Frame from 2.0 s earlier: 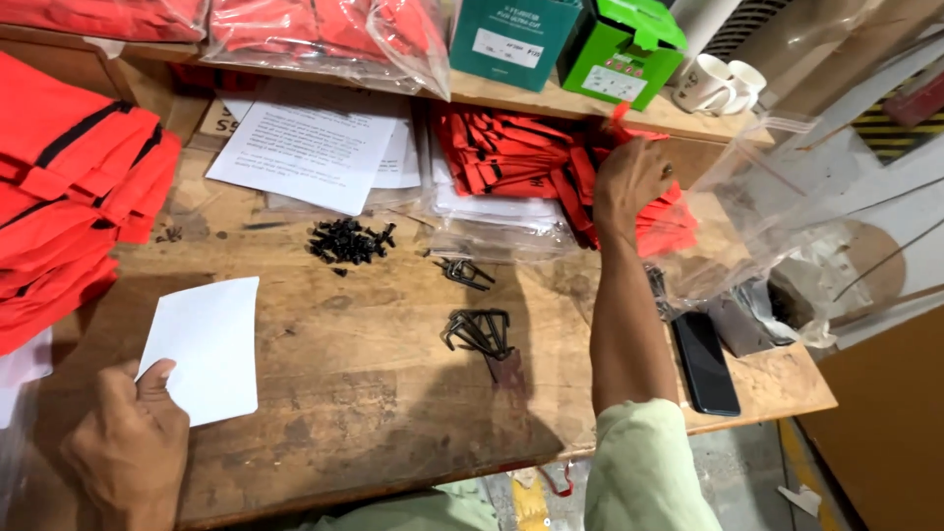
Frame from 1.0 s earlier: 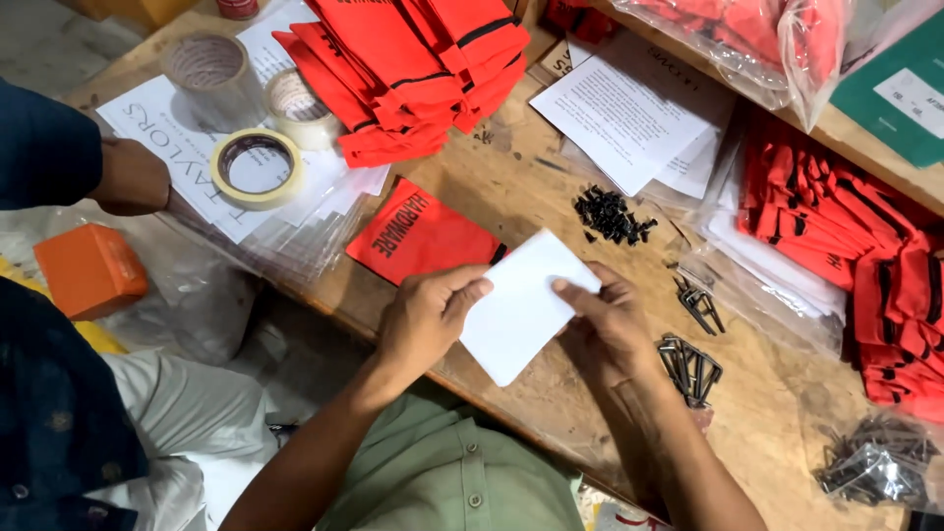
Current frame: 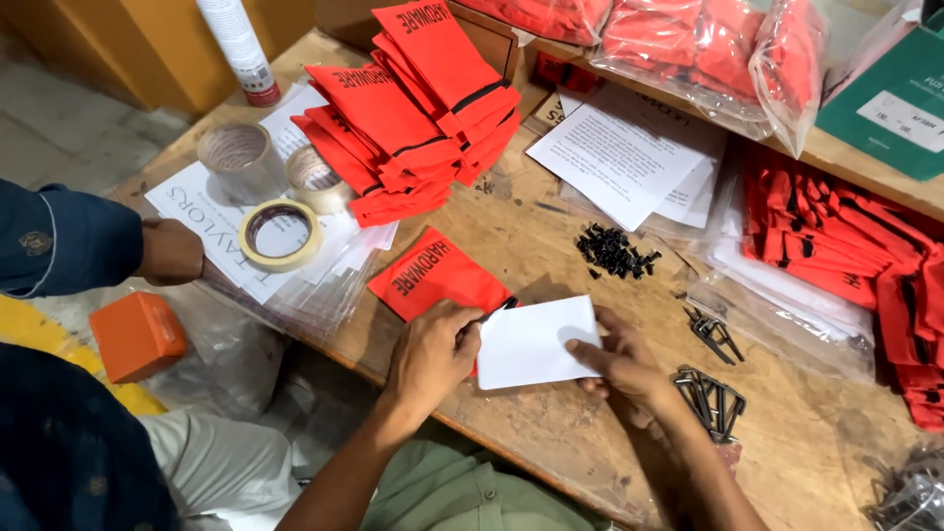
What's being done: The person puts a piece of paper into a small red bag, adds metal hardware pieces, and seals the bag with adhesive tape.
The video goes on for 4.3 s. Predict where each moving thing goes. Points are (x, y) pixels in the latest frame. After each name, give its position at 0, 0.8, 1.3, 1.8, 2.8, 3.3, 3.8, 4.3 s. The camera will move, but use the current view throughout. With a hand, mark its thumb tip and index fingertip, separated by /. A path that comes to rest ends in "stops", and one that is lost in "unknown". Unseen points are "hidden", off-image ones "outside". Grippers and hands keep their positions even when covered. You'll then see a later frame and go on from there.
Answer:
folded white paper: (538, 342) (545, 330) (549, 324) (543, 330) (538, 340) (534, 354) (523, 335) (532, 319)
small red HARDWARE bag: (438, 285) (446, 302) (442, 297) (439, 295) (445, 295) (466, 293) (461, 299) (478, 276)
left hand: (476, 327)/(479, 311) (485, 345)/(495, 332) (484, 340)/(490, 328) (481, 341)/(483, 308) (493, 344)/(490, 330) (509, 330)/(508, 318) (511, 320)/(512, 305) (503, 332)/(507, 307)
right hand: (572, 345)/(573, 309) (576, 336)/(602, 286) (519, 377)/(509, 343) (506, 375)/(500, 343) (542, 321)/(538, 318) (538, 325)/(530, 327) (541, 344)/(535, 337) (541, 333)/(542, 333)

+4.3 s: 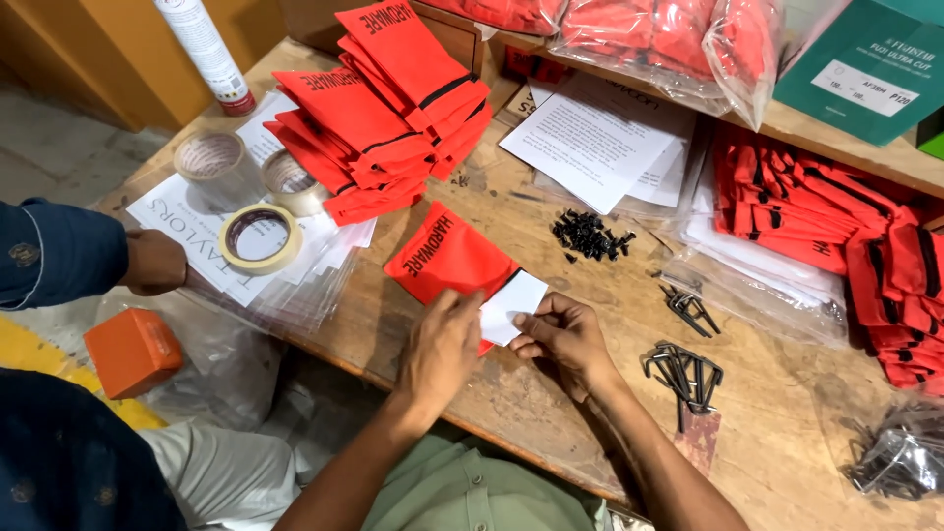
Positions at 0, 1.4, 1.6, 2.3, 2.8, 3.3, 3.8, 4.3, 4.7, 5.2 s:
folded white paper: (510, 307) (497, 319) (505, 313) (493, 322) (489, 308) (484, 311) stops
small red HARDWARE bag: (450, 268) (441, 288) (433, 296) (432, 315) (431, 315) (427, 311) (425, 307) (427, 308) stops
left hand: (480, 321)/(482, 296) (473, 322)/(477, 294) (484, 325)/(484, 297) (470, 309)/(451, 265) (485, 333)/(469, 290) (471, 326)/(463, 286) (453, 321)/(444, 313) (475, 327)/(459, 320) (469, 319)/(461, 317) (467, 317)/(460, 313)
right hand: (520, 319)/(522, 319) (498, 343)/(491, 333) (500, 333)/(491, 325) (500, 323)/(503, 341) (490, 326)/(489, 331) (482, 326)/(499, 321) (491, 321)/(494, 285) (496, 335)/(484, 314) (679, 345)/(670, 324) (676, 329)/(674, 318)

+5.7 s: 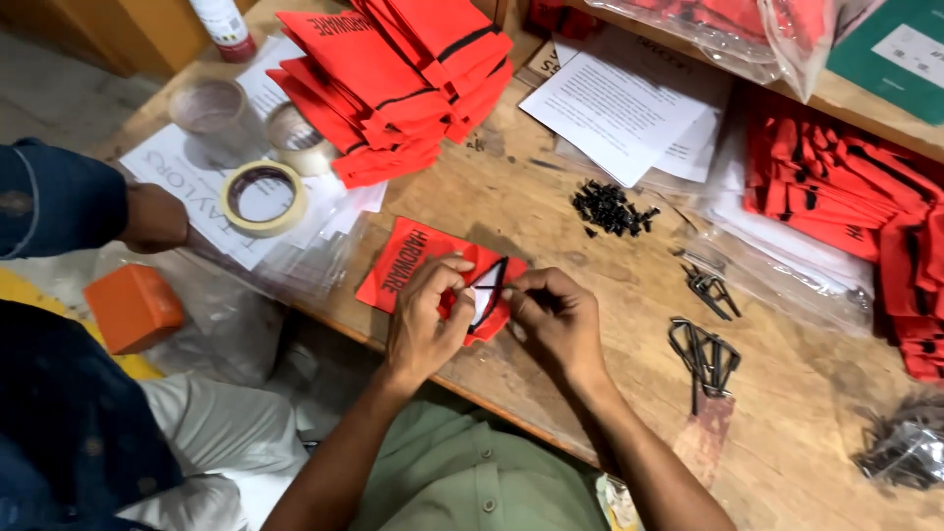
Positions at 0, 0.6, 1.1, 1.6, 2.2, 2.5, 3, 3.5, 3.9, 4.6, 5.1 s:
small red HARDWARE bag: (440, 277) (457, 291) (456, 282) (432, 270) stops
handful of small black screws: hidden hidden hidden (620, 234) (534, 274) stops
left hand: (466, 291)/(458, 288) (466, 295)/(465, 295) (495, 314)/(486, 307) (522, 274)/(528, 255) (503, 239)/(549, 240) (501, 240)/(548, 243) (500, 240)/(548, 243) (499, 238)/(550, 241) (502, 241)/(557, 247) (503, 242)/(554, 247) (495, 239)/(551, 242)
right hand: (515, 293)/(517, 285) (504, 332)/(489, 289) (641, 242)/(646, 217) (630, 235)/(633, 226) (619, 232)/(617, 217) (633, 237)/(632, 217) (617, 247)/(621, 241) (621, 258)/(617, 251) (570, 264)/(563, 251) (565, 282)/(549, 264) (637, 231)/(631, 217)

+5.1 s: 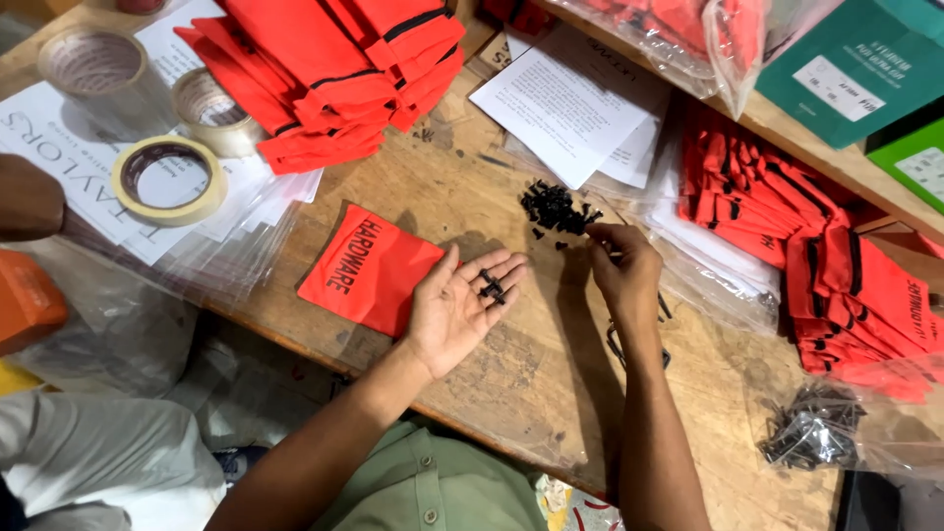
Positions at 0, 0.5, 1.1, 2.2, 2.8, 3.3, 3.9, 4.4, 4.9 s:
right hand: (590, 245)/(584, 230) (562, 245)/(561, 238) (540, 261)/(535, 248) (514, 296)/(506, 279) (509, 317)/(487, 294) (512, 325)/(487, 311) (517, 317)/(491, 297) (525, 312)/(498, 288) (531, 294)/(511, 272)

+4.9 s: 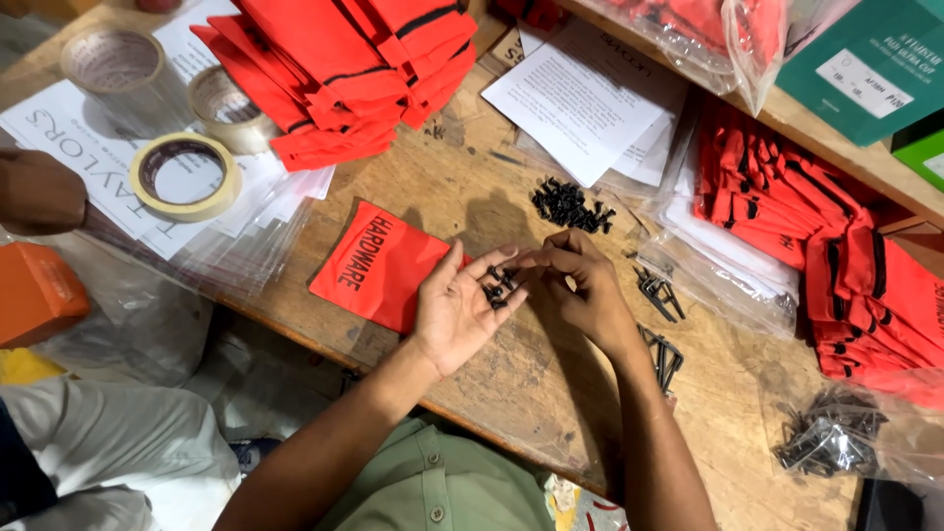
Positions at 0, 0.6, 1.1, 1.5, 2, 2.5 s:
handful of small black screws: (499, 286) (498, 279) (502, 284) (506, 284) (526, 298) (535, 300)
left hand: (454, 241)/(513, 246) (463, 241)/(516, 236) (491, 268)/(519, 236) (491, 276)/(521, 239) (511, 279)/(543, 252) (464, 307)/(442, 270)
right hand: (542, 284)/(522, 262) (591, 270)/(562, 250) (587, 277)/(551, 259) (585, 275)/(546, 256) (561, 285)/(536, 269) (575, 280)/(525, 273)

